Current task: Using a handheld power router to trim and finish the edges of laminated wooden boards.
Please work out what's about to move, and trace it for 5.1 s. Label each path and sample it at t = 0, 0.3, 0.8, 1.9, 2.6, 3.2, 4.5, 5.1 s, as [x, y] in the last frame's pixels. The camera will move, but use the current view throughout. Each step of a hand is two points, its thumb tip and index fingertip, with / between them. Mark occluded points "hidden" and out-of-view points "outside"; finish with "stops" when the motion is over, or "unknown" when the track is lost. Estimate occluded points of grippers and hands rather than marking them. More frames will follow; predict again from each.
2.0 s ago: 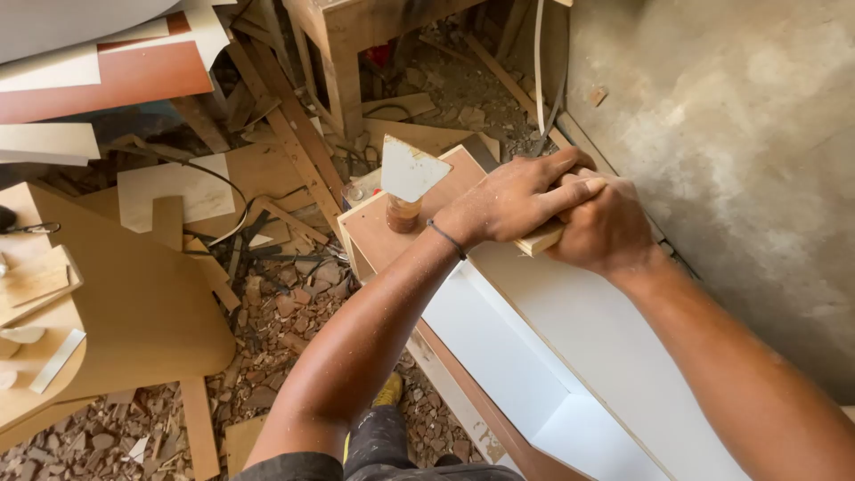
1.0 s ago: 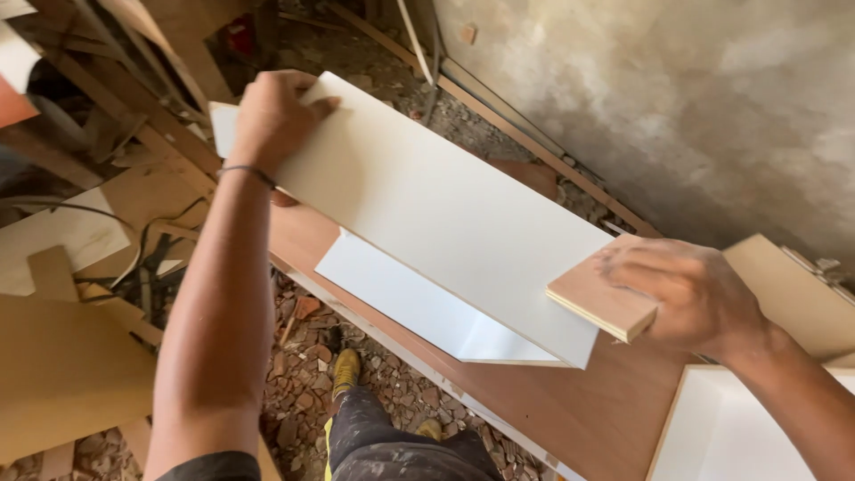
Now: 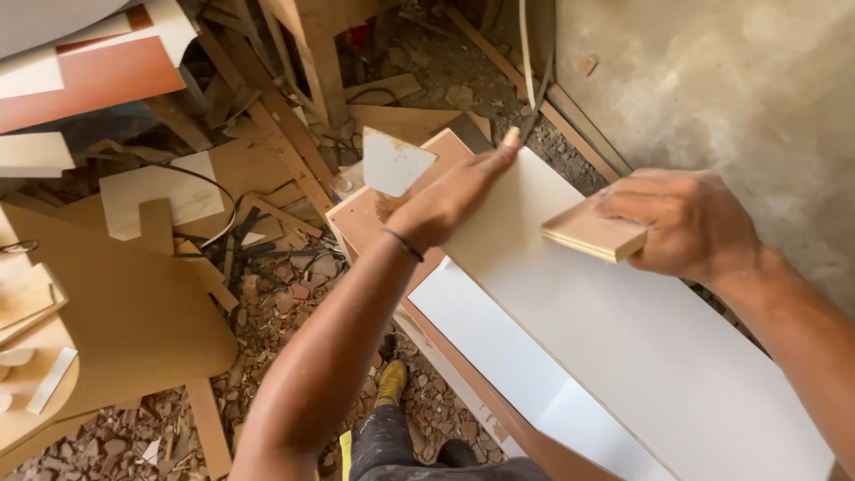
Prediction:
small plywood block: [597, 230] [569, 178] [564, 143] [605, 250] [712, 360] [726, 314] [593, 136] [678, 183]
left hand: [511, 142]/[504, 155] [537, 129]/[545, 160] [454, 180]/[485, 166] [459, 120]/[426, 115] [424, 112]/[373, 97] [425, 113]/[414, 102] [492, 162]/[505, 151] [427, 126]/[439, 120]
right hand: [606, 230]/[607, 213] [557, 176]/[575, 169] [595, 147]/[582, 140] [630, 229]/[603, 232] [739, 342]/[705, 334] [742, 318]/[724, 299] [584, 106]/[578, 122] [681, 163]/[645, 165]

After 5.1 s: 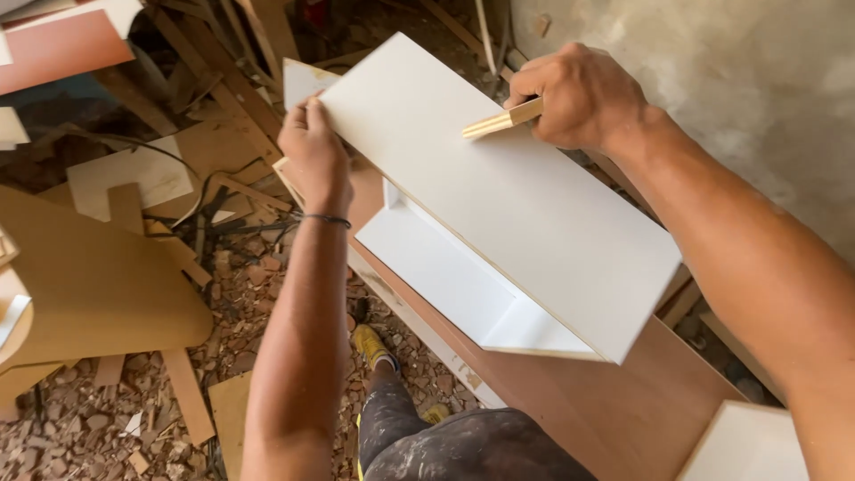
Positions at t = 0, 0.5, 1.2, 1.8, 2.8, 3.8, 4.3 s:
small plywood block: [508, 119] [592, 200] [588, 307] [589, 405] [606, 431] stops
white laminated plywood drawer: [488, 220] [488, 220] [488, 220] [488, 220] [514, 223] [541, 227] [549, 223]
left hand: [313, 102]/[329, 95] [295, 100]/[274, 96] [294, 100]/[275, 93] [447, 266]/[427, 235] [519, 211]/[544, 196] [409, 325]/[430, 305] [398, 330]/[418, 318]
right hand: [553, 104]/[520, 112] [617, 189]/[596, 193] [619, 290]/[595, 285] [592, 412]/[589, 397] [505, 324]/[556, 301] [594, 333]/[600, 333] [618, 318]/[636, 334]

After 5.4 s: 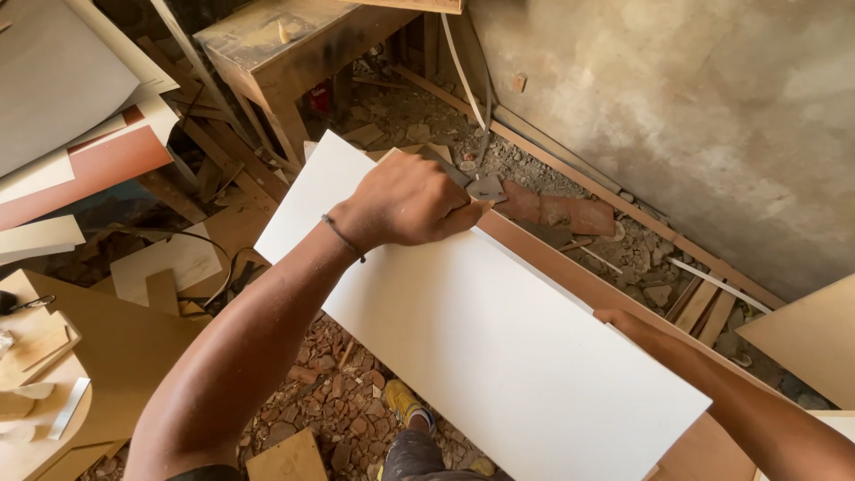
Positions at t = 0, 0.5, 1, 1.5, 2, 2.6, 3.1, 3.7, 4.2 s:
small plywood block: [634, 476] [634, 476] [634, 476] [634, 476] [619, 459] [616, 427] [784, 358] [572, 344] [589, 348]
white laminated plywood drawer: [481, 327] [503, 303] [534, 288] [522, 268] [478, 242] stops
left hand: [480, 207]/[434, 221] [509, 193]/[469, 210] [520, 187]/[490, 201] [521, 170]/[491, 185] [620, 312]/[621, 231] [531, 263]/[536, 204] [378, 164]/[354, 131] [538, 317]/[543, 230] [564, 271]/[562, 253]
right hand: [591, 318]/[592, 321] [595, 328]/[605, 331] [604, 335]/[621, 341] [610, 388]/[633, 395] [590, 452]/[632, 477] [622, 423]/[617, 424] [797, 359]/[788, 334] [608, 261]/[575, 253] [592, 243]/[576, 240]

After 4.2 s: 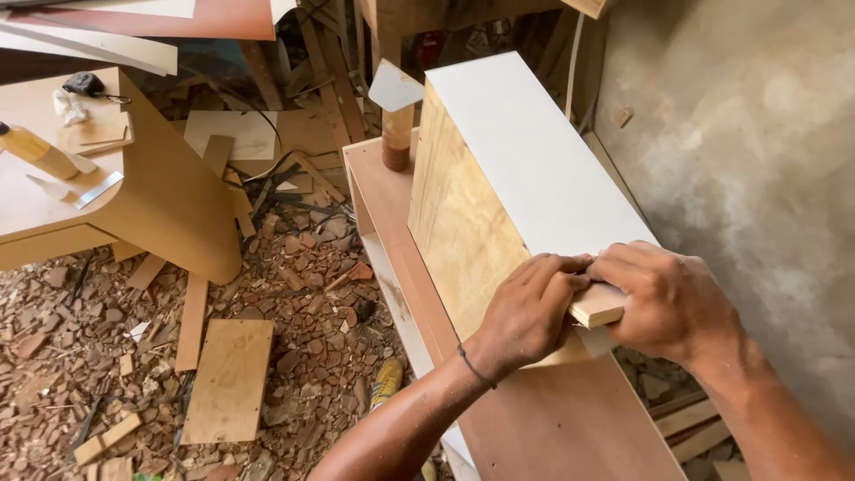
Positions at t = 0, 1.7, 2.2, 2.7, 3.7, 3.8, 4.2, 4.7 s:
small plywood block: [597, 303] hidden [399, 236] [374, 237] [334, 351] [310, 399] [407, 295] [320, 176]
left hand: [571, 298]/[577, 280] [479, 167]/[526, 167] [476, 172]/[485, 153] [438, 244]/[470, 195] [464, 257]/[492, 246] [463, 256]/[491, 247] [460, 274]/[477, 254] [466, 307]/[466, 300]

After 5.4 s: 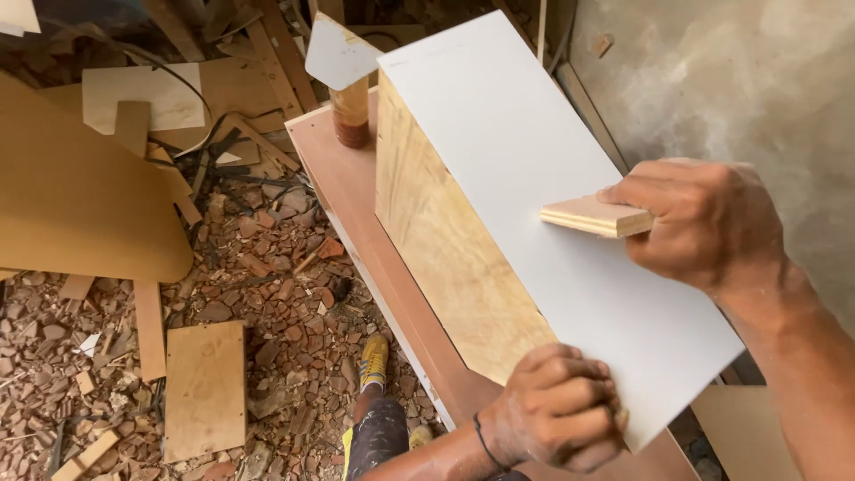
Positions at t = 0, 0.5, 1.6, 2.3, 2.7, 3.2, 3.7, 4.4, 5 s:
small plywood block: [597, 215] [565, 150] [559, 53] [601, 133] [611, 175] [632, 205] [626, 235] [551, 322] [578, 246]
left hand: [615, 403]/[599, 411] [639, 456]/[641, 465] [656, 474]/[632, 467] [607, 347]/[563, 318] [573, 299]/[539, 276] [553, 285]/[527, 259] [545, 287]/[524, 260] [527, 296]/[519, 238] [584, 349]/[559, 296]
right hand: [619, 205]/[618, 201] [589, 126]/[589, 133] [619, 43]/[590, 48] [658, 122]/[639, 128] [662, 172]/[636, 174] [678, 211]/[653, 207] [675, 243]/[646, 234] [599, 314]/[590, 316] [601, 234]/[606, 241]

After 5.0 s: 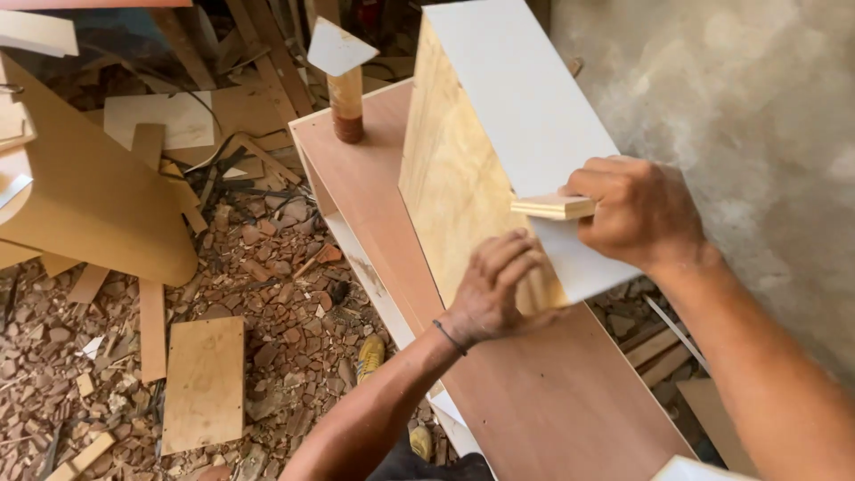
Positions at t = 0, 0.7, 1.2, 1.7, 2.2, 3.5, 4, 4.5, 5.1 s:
small plywood block: [553, 206] [545, 89] [548, 65] hidden hidden [557, 90] [535, 38] [560, 69] [583, 206]
left hand: [565, 308]/[539, 253] [646, 397]/[673, 387] [668, 405]/[700, 393] [723, 365]/[741, 320] [601, 187]/[595, 153] [591, 327]/[583, 321] [604, 346]/[587, 352] [556, 282]/[545, 287] [472, 191]/[471, 194]
right hand: [573, 193]/[578, 199] [586, 79]/[578, 89] [566, 55]/[568, 65] unknown

